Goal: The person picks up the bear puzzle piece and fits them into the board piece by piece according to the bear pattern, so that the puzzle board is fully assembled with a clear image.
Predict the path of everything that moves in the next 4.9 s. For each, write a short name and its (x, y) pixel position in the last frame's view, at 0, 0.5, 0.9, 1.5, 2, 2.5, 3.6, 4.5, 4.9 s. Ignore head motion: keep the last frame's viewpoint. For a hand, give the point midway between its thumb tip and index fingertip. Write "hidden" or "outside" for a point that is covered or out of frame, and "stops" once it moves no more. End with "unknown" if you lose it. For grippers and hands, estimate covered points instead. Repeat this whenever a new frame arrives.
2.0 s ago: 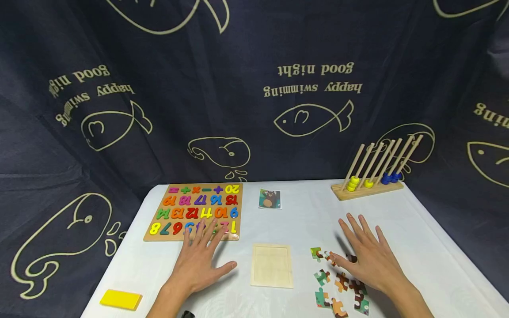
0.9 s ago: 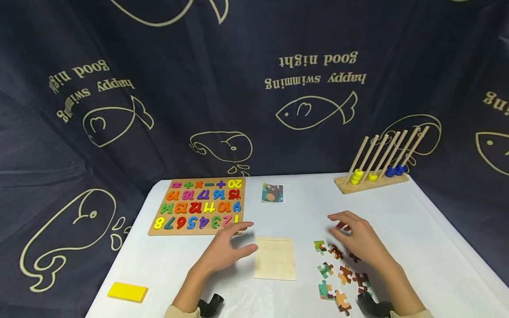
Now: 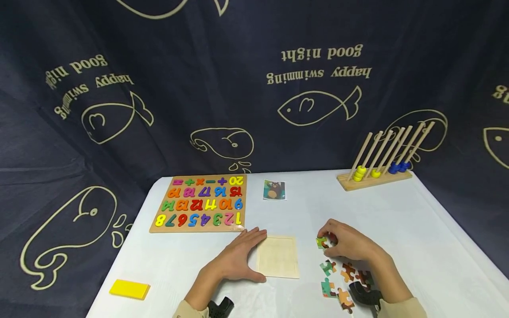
yellow-green corner puzzle piece: (323, 242) (321, 242) (314, 244) (293, 244) (277, 245) (271, 245) (266, 243) stops
right hand: (322, 247) (321, 246) (314, 248) (293, 249) (277, 250) (271, 249) (270, 247) (281, 241) (311, 243)

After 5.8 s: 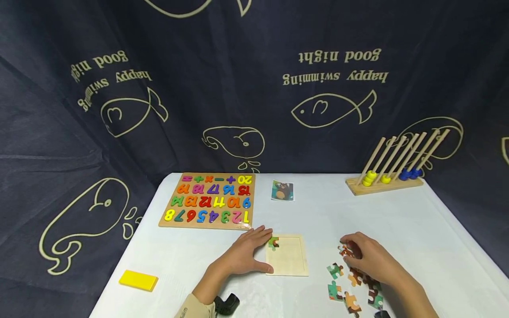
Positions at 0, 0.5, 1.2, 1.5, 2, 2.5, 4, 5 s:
bear face puzzle piece: (347, 251) (348, 253) (337, 252) (329, 250) (314, 248) (298, 245) (285, 244) (285, 243)
right hand: (343, 251) (346, 256) (335, 254) (329, 253) (313, 251) (297, 250) (289, 241) (289, 240)

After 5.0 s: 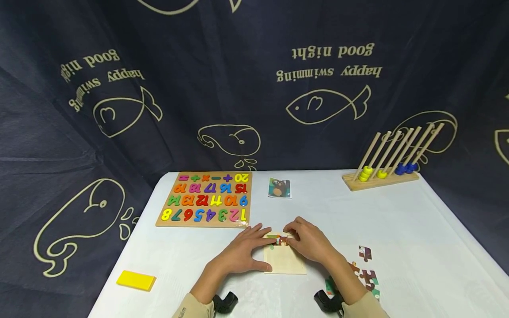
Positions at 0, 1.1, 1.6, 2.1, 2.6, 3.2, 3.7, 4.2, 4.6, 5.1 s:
purple-brown corner puzzle piece: (365, 253) (365, 253) (365, 253) (365, 253) (365, 252) (366, 252) (365, 251) (365, 255) (355, 249) (330, 242)
right hand: (286, 237) (286, 236) (286, 238) (286, 235) (320, 229) (363, 256) (361, 254) (365, 261) (354, 254) (330, 246)

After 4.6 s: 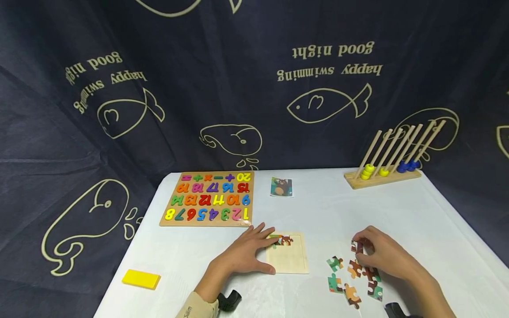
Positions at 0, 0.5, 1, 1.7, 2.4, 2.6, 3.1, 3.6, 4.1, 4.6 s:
purple-brown corner puzzle piece: (357, 246) (332, 240) (311, 238) (297, 239) stops
right hand: (356, 251) (332, 244) (310, 242) (295, 243) stops

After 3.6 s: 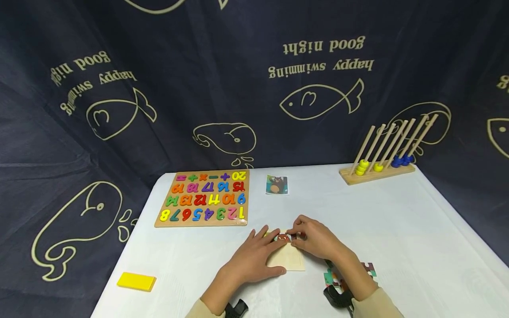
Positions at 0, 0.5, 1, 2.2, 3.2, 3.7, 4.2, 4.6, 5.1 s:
teal edge puzzle piece: hidden hidden hidden (329, 258) (326, 251) (321, 247) (314, 247) (313, 247) (301, 246)
left hand: (287, 256) (288, 256) (284, 255) (280, 252) (275, 251) (273, 249) unknown
right hand: (290, 240) (291, 240) (291, 240) (324, 247) (327, 256) (322, 250) (315, 250) (313, 250) (300, 249)

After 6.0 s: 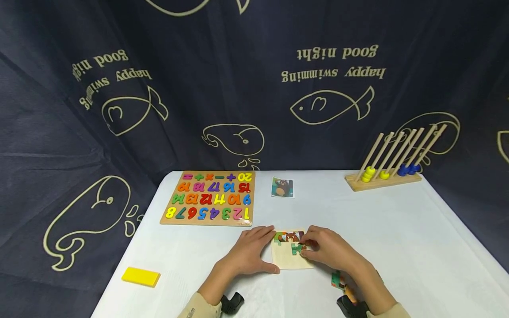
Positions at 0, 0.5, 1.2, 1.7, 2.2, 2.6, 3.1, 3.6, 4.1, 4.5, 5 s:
teal edge puzzle piece: (297, 249) (286, 248) (281, 245) stops
left hand: (278, 252) (278, 251) (277, 243) (277, 240) (276, 238) (278, 241) stops
right hand: (301, 252) (289, 250) (285, 247) (285, 249) (285, 243) (284, 241) (285, 237) (311, 241) (341, 257) (355, 276) (350, 277)

